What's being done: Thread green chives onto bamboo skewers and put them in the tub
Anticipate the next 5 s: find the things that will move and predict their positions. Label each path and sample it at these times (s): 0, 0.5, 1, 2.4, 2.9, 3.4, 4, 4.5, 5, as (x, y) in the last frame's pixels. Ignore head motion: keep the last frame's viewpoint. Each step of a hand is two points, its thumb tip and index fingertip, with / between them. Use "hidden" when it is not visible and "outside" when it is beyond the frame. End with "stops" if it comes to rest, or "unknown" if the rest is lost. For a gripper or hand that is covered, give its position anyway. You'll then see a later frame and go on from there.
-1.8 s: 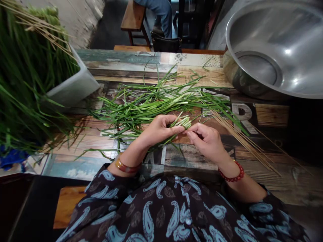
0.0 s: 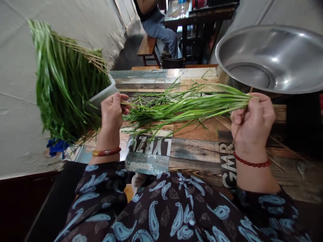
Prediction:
bunch of skewered green chives: (194, 109) (187, 144) (186, 141) (174, 140) (173, 140) (173, 140) (173, 141) (174, 141) (167, 134)
thin bamboo skewer: (247, 102) (211, 122) (206, 121) (193, 128) (193, 127) (193, 127) (192, 126) (193, 126) (186, 121)
single green chive stalk: hidden hidden (167, 115) (176, 121) (176, 120) (176, 120) (176, 121) (179, 128) hidden
left hand: (121, 90)/(128, 98) (155, 93)/(154, 84) (181, 116)/(180, 117) (186, 116)/(186, 122) (186, 116)/(185, 121) (186, 116)/(186, 121) (187, 118)/(185, 123) (190, 123)/(187, 128) (184, 118)/(182, 115)
right hand: (247, 99)/(248, 99) (208, 119)/(206, 119) (204, 118)/(201, 118) (191, 123)/(187, 123) (191, 123)/(185, 119) (191, 123)/(185, 119) (191, 124)/(191, 117) (190, 124)/(192, 113) (190, 122)/(186, 125)

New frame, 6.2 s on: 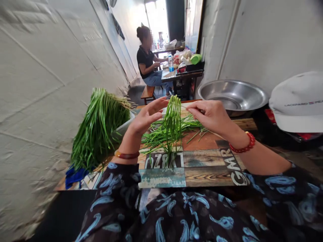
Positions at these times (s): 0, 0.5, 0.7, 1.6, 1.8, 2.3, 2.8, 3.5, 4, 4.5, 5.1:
bunch of skewered green chives: (172, 124) (162, 112) (168, 127) (175, 147) (176, 148) (165, 146) (166, 146) (176, 146) (177, 146) (179, 145) (181, 147)
thin bamboo skewer: (184, 108) (182, 98) (192, 128) (195, 146) (195, 146) (195, 144) (197, 142) (209, 154) (209, 154) (206, 151) (204, 147)
single green chive stalk: hidden hidden hidden hidden hidden hidden hidden hidden (171, 127) (183, 131) (185, 134)
left hand: (164, 116)/(168, 101) (162, 131)/(162, 130) (160, 140)/(159, 139) (190, 137)/(189, 144) (192, 137)/(190, 146) (193, 139)/(192, 147) (194, 138)/(192, 142) (177, 125)/(175, 125) (181, 126)/(180, 127) (192, 129)/(191, 132) (192, 132)/(193, 134)
right hand: (189, 110)/(185, 113) (185, 102)/(184, 105) (189, 130)/(189, 132) (193, 146)/(191, 150) (194, 146)/(191, 152) (193, 144)/(192, 151) (192, 137)/(193, 139) (194, 136)/(194, 140) (194, 136)/(194, 140) (196, 135)/(195, 138) (196, 137)/(192, 135)

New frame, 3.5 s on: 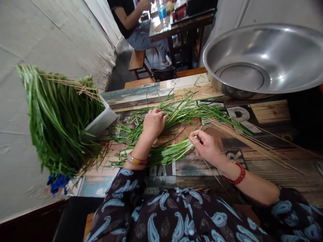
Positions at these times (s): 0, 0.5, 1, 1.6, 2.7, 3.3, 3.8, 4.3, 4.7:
bunch of skewered green chives: (164, 153) (165, 152) (168, 153) (170, 155) stops
thin bamboo skewer: (208, 165) (208, 165) (205, 162) (203, 157) (203, 158) (202, 158) (202, 159) (202, 156) (203, 155)
single green chive stalk: hidden (160, 119) (172, 132) (177, 136) (178, 136) (177, 137) (178, 140) (179, 141) hidden
left hand: (167, 116)/(165, 116) (172, 117)/(173, 118) (185, 130)/(185, 131) (186, 133)/(188, 135) (186, 133)/(186, 136) (186, 134)/(185, 136) (187, 136)/(188, 140) (187, 137)/(190, 139) (183, 133)/(184, 136)
right hand: (189, 137)/(190, 141) (190, 137)/(190, 141) (192, 137)/(191, 139) (191, 140)/(186, 135) (191, 140)/(184, 137) (192, 140)/(189, 125) (192, 140)/(188, 132) (194, 135)/(191, 134) (194, 134)/(193, 138)

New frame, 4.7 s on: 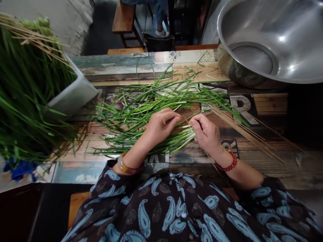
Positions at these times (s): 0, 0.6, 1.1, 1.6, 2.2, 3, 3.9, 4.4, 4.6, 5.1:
bunch of skewered green chives: (164, 145) (163, 141) (168, 144) (168, 144) (168, 144) (169, 145) (163, 142) (163, 138) (163, 139) (170, 137)
thin bamboo skewer: (201, 145) (203, 150) (205, 151) (204, 151) (204, 151) (204, 150) (206, 154) (206, 156) (205, 155) (209, 152)
single green chive stalk: hidden (165, 117) (173, 122) (173, 123) (174, 123) (175, 123) hidden hidden hidden hidden
single green chive stalk: hidden hidden hidden hidden hidden hidden hidden hidden (156, 109) (168, 112)
left hand: (180, 119)/(181, 122) (172, 115)/(173, 117) (183, 120)/(186, 120) (182, 120)/(185, 121) (183, 120)/(185, 121) (181, 121)/(182, 123) (170, 108)/(173, 105) (167, 103)/(168, 105) (166, 106)/(169, 107) (177, 110)/(182, 108)
right hand: (193, 121)/(191, 126) (188, 124)/(186, 122) (190, 125)/(184, 121) (189, 124)/(183, 122) (190, 125)/(183, 122) (189, 125)/(189, 110) (188, 122)/(186, 122) (187, 122)/(184, 120) (188, 122)/(184, 120) (192, 121)/(189, 118)

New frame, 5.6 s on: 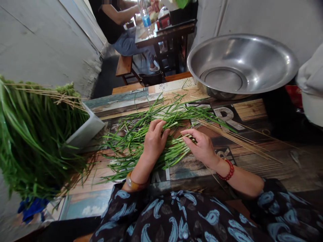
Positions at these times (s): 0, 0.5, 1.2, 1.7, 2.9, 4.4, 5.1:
thin bamboo skewer: (205, 165) (203, 162) (203, 162) (204, 163) (202, 163) (202, 160) (191, 147)
single green chive stalk: (163, 130) (165, 134) (170, 137) (168, 138) (169, 138) (173, 139) hidden
left hand: (167, 129)/(166, 123) (171, 131)/(172, 128) (176, 135)/(172, 121) (177, 134)/(178, 132) (178, 134)/(177, 137) (179, 136)/(179, 138) (178, 134)/(180, 139)

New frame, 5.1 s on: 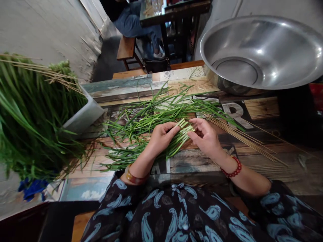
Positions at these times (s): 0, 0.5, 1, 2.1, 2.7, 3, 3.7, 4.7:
bunch of skewered green chives: (171, 145) (167, 145) (167, 146) (158, 152) (159, 151) (160, 151) (162, 151) (165, 150)
thin bamboo skewer: (194, 142) (190, 139) (189, 138) (200, 157) (201, 156) stops
left hand: (182, 128)/(183, 133) (180, 125)/(179, 131) (179, 125)/(171, 136) (158, 116)/(161, 117) (152, 113)/(153, 116) (159, 117)/(158, 114) (150, 117)/(147, 108) (180, 128)/(179, 125)
right hand: (187, 133)/(188, 124) (186, 136)/(190, 141) (187, 136)/(189, 143) (189, 133)/(188, 135) stops

